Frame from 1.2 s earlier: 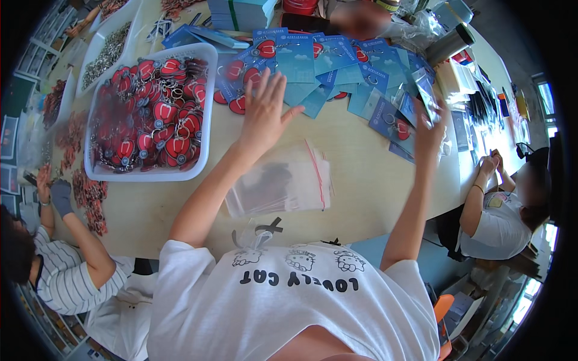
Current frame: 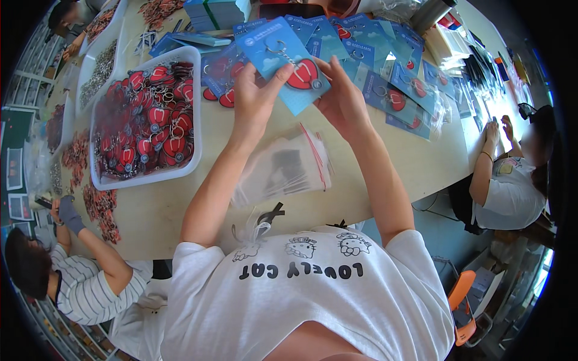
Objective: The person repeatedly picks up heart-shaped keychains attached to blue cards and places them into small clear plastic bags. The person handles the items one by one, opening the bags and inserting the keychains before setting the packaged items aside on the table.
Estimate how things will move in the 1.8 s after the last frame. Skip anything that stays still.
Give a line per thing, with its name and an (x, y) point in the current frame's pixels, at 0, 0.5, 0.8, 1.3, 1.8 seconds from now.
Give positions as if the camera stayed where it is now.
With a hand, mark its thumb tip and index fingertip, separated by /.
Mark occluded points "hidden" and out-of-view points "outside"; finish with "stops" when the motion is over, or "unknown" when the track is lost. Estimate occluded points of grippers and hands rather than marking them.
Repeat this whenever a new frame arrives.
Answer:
blue card with red heart keychain: (284, 65) (337, 92) (347, 97) (343, 104) (334, 104)
left hand: (292, 66)/(287, 56) (281, 149)/(269, 135) (279, 144)/(274, 140) (276, 140)/(270, 139) (278, 140)/(275, 140)
right hand: (324, 64)/(306, 63) (368, 102)/(373, 94) (379, 99)/(379, 93) (372, 95)/(367, 91) (365, 90)/(356, 84)

